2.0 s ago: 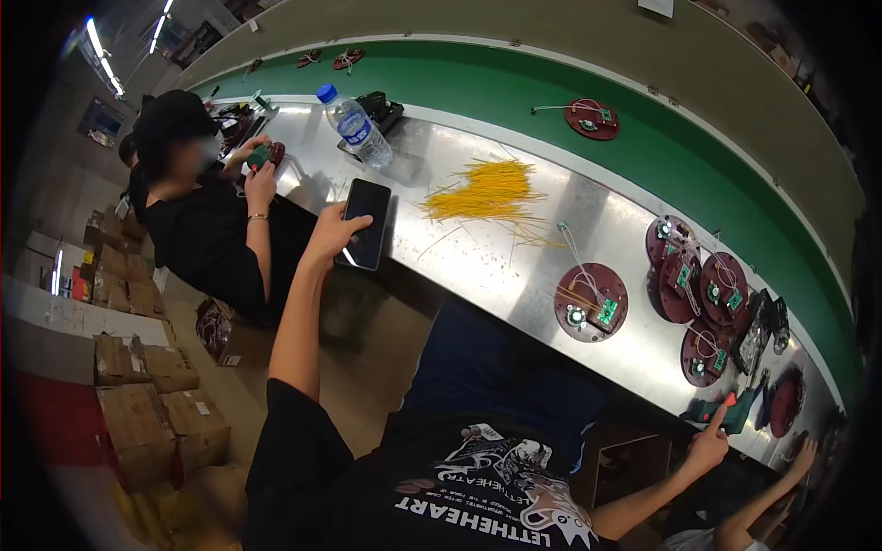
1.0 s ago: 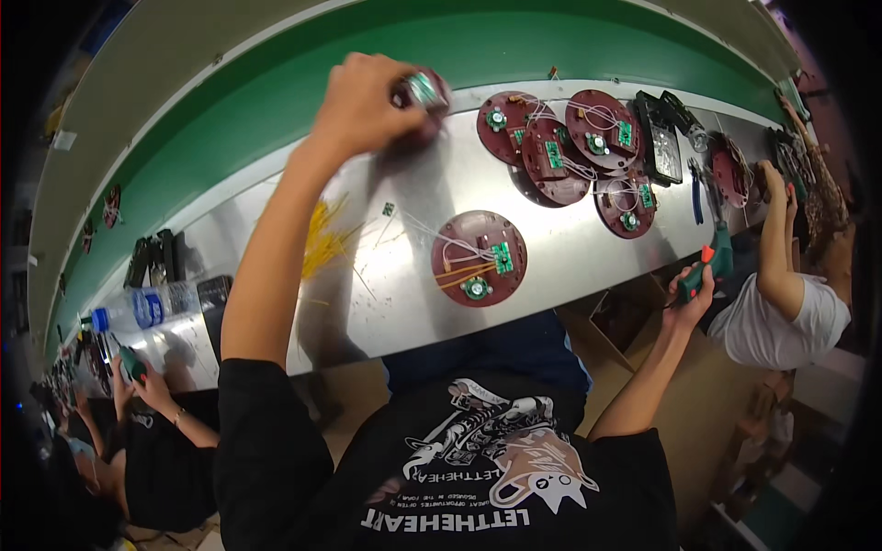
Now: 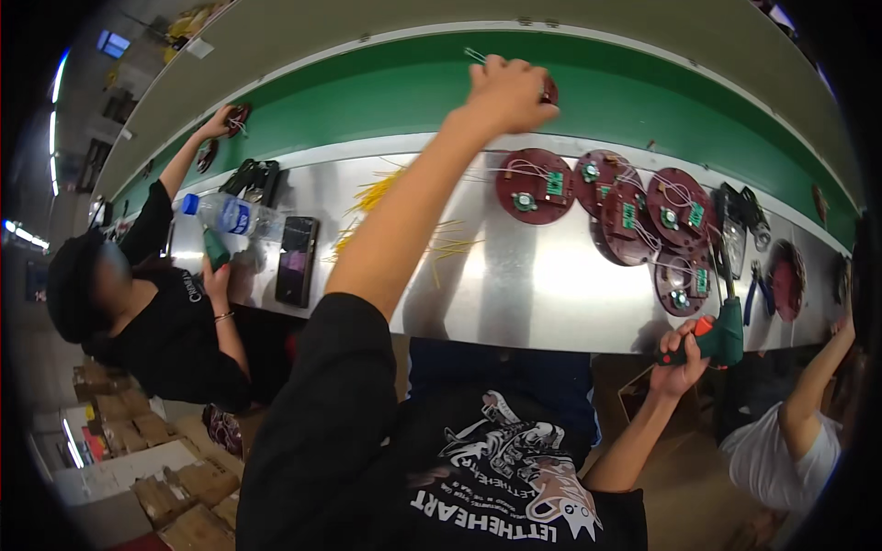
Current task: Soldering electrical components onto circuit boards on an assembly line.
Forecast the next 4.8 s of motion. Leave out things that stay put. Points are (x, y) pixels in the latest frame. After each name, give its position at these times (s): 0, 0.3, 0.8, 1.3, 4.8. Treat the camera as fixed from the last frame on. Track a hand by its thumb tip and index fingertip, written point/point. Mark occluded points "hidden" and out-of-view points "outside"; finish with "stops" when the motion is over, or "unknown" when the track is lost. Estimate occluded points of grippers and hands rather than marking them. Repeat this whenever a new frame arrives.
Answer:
green soldering gun: (724, 335) (721, 330) (722, 326) (724, 339) (630, 305)
maroon disc with circuit boards: (537, 91) (510, 70) stops
maroon disc with circuit boards: (535, 186) (544, 210) (536, 222) stops
left hand: (549, 118)/(539, 84) (561, 241)/(564, 202) (400, 212)/(400, 206) (411, 201)/(412, 193) (535, 229)/(535, 225)
right hand: (692, 337)/(702, 314) (691, 330)/(699, 310) (690, 333)/(690, 318) (702, 346)/(701, 325) (603, 328)/(605, 302)

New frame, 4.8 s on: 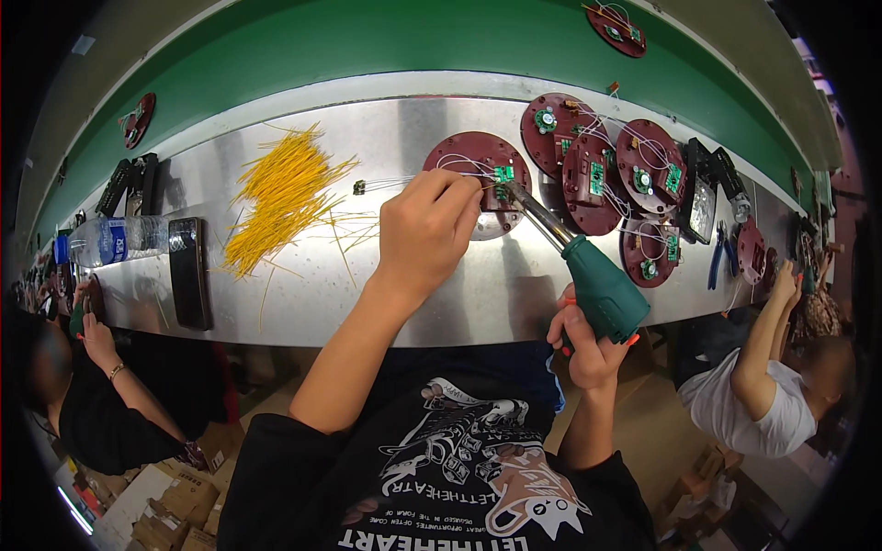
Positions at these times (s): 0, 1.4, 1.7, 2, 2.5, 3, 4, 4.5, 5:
green soldering gun: (601, 287) (607, 281) (623, 295) (616, 299) (601, 291) (601, 289) (618, 292) (633, 303) (693, 319)
maroon disc with circuit boards: (477, 185) (477, 185) (477, 185) (477, 185) (477, 185) (477, 185) (477, 185) (477, 185) (463, 171)
right hand: (569, 314)/(569, 282) (574, 307)/(577, 271) (585, 316)/(595, 271) (579, 322)/(585, 281) (568, 312)/(572, 272) (568, 312)/(570, 275) (582, 312)/(584, 284) (593, 317)/(598, 279) (669, 323)/(660, 293)

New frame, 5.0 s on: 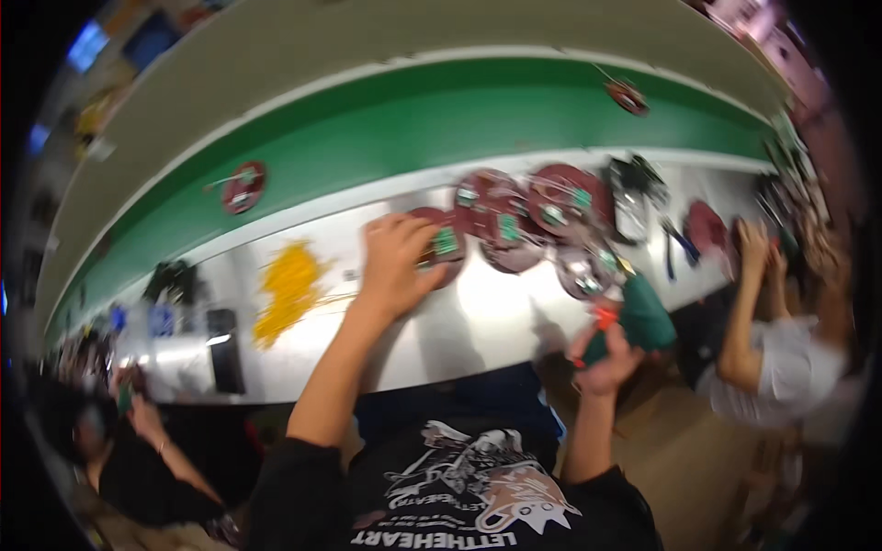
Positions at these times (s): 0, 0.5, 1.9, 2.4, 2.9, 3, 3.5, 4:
green soldering gun: (644, 314) (679, 334) (530, 359) (604, 387) (664, 378) (669, 376) (650, 365) (655, 340)
maroon disc with circuit boards: (427, 248) (529, 137) stops
maroon disc with circuit boards: (244, 187) (271, 176) hidden hidden (436, 273) stops
thin solder wire: hidden hidden (546, 416) hidden hidden hidden (549, 401) (519, 397)
left hand: (442, 259)/(437, 221) (306, 147)/(299, 132) (529, 406)/(539, 380) (531, 387)/(538, 377) (535, 392)/(553, 381) (536, 396)/(554, 388) (524, 381)/(532, 381) (480, 401)/(482, 398)
right hand: (619, 324)/(607, 303) (662, 331)/(648, 316) (517, 392)/(563, 347) (571, 422)/(607, 386) (637, 387)/(620, 350) (639, 385)/(621, 352) (621, 378)/(616, 344) (624, 351)/(615, 316)

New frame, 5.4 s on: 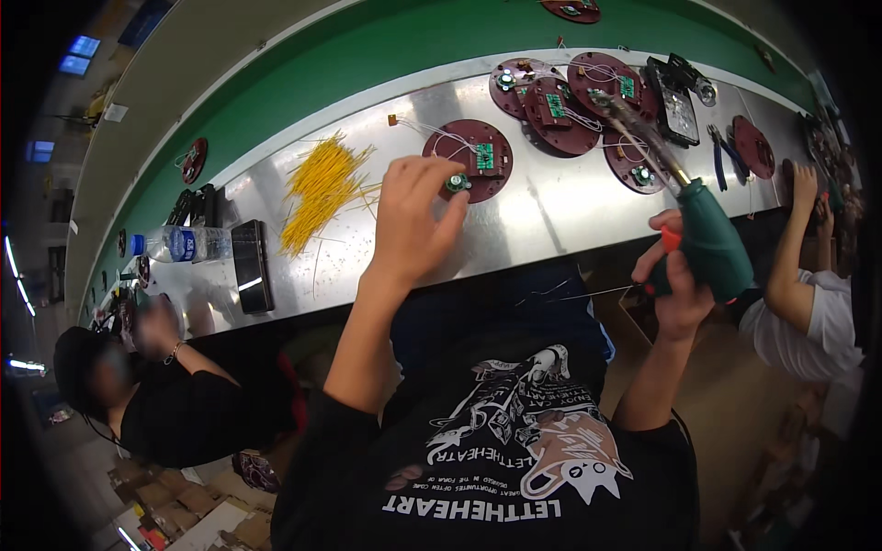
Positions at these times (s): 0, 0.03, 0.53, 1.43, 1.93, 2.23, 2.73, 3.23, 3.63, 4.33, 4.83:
green soldering gun: (712, 242) (709, 239) (683, 220) (710, 219) (631, 219) (607, 220) (599, 218) (602, 206) (617, 212) (628, 215) (632, 214)
thin solder wire: (590, 295) (588, 293) (572, 285) (588, 284) (555, 280) (551, 290) (549, 294) (552, 295) stops
short yellow wire: hidden hidden hidden (331, 163) (451, 166) (468, 166) (474, 162) (474, 159) (473, 158) hidden hidden
left hand: (462, 205)/(461, 179) (461, 196)/(460, 170) (381, 186)/(376, 169) (336, 169)/(336, 165) (434, 170)/(435, 157) (461, 181)/(464, 165) (464, 174)/(468, 160) (465, 172)/(468, 160) (465, 173)/(468, 161) (452, 177)/(452, 167) (360, 175)/(357, 167)
right hand: (683, 254)/(679, 210) (677, 253)/(673, 210) (650, 233)/(655, 198) (679, 228)/(677, 194) (598, 240)/(599, 200) (579, 246)/(574, 210) (573, 247)/(568, 215) (579, 238)/(572, 209) (590, 240)/(585, 206) (601, 239)/(598, 206) (605, 237)/(601, 199)

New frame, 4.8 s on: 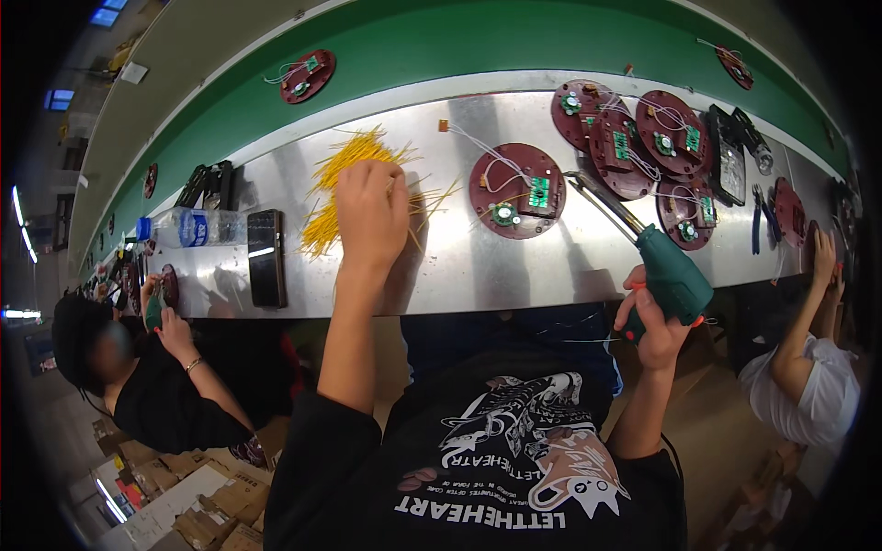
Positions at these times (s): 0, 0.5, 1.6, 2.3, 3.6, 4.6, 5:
green soldering gun: (673, 274) (657, 276) (640, 273) (662, 276) (803, 406) (767, 290) (767, 301)
maroon disc with circuit boards: (517, 190) (517, 190) (517, 190) (517, 190) hidden (599, 25) (599, 25)
maroon disc with circuit boards: (307, 76) (307, 76) (307, 76) (307, 76) (307, 76) (436, 47) (461, 44)
thin solder wire: (587, 340) (584, 340) (579, 339) (590, 343) (702, 351) (639, 343) (645, 345)
left hand: (399, 181)/(397, 171) (505, 206)/(510, 193) unknown
right hand: (642, 292)/(645, 252) (626, 298)/(626, 258) (612, 297)/(610, 268) (629, 295)/(632, 265) (805, 426)/(812, 418) (772, 312)/(774, 296) (769, 320)/(769, 301)

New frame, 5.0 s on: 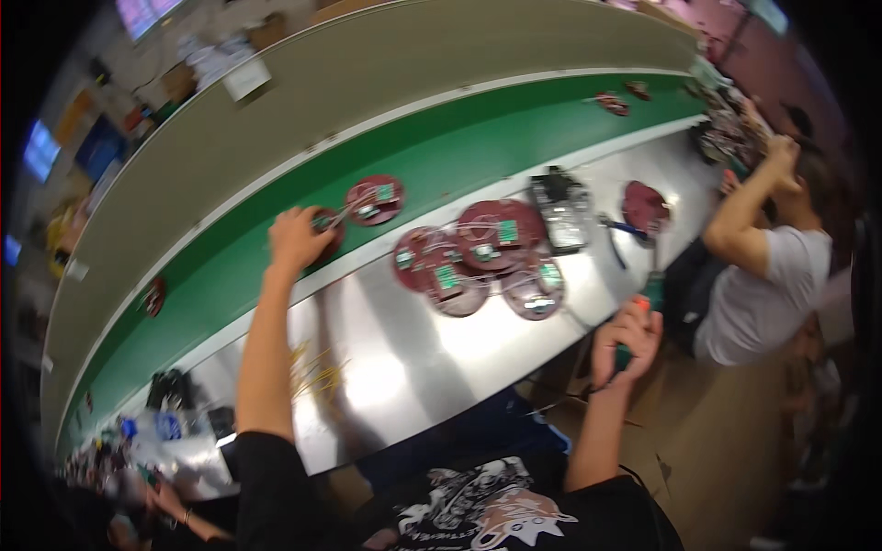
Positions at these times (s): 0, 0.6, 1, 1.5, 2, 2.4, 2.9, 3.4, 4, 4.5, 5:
green soldering gun: (648, 303) (658, 316) (637, 301) (611, 293) (598, 296) (587, 297) (586, 295) (577, 298) (530, 350) (523, 377) (517, 376)
maroon disc with circuit boards: (320, 234) (329, 228) (338, 237) (397, 353) stops
short yellow wire: hidden hidden hidden hidden hidden hidden hidden (265, 345) (391, 357) (400, 355) (402, 355)
left hand: (333, 235)/(322, 212) (349, 239)/(323, 210) (351, 270)/(341, 231) (308, 356)/(296, 347) (274, 358)/(271, 354) (270, 366)/(266, 359) (284, 357)/(280, 355) (268, 352)/(271, 349) (385, 365)/(382, 360) (395, 365)/(390, 361) (397, 366)/(394, 359)
right hand: (659, 315)/(649, 302) (666, 325)/(653, 311) (644, 312)/(628, 299) (619, 307)/(601, 299) (606, 310)/(584, 303) (594, 313)/(572, 305) (593, 315)/(569, 308) (583, 319)/(557, 312) (511, 372)/(502, 347) (507, 406)/(496, 381) (506, 403)/(493, 381)

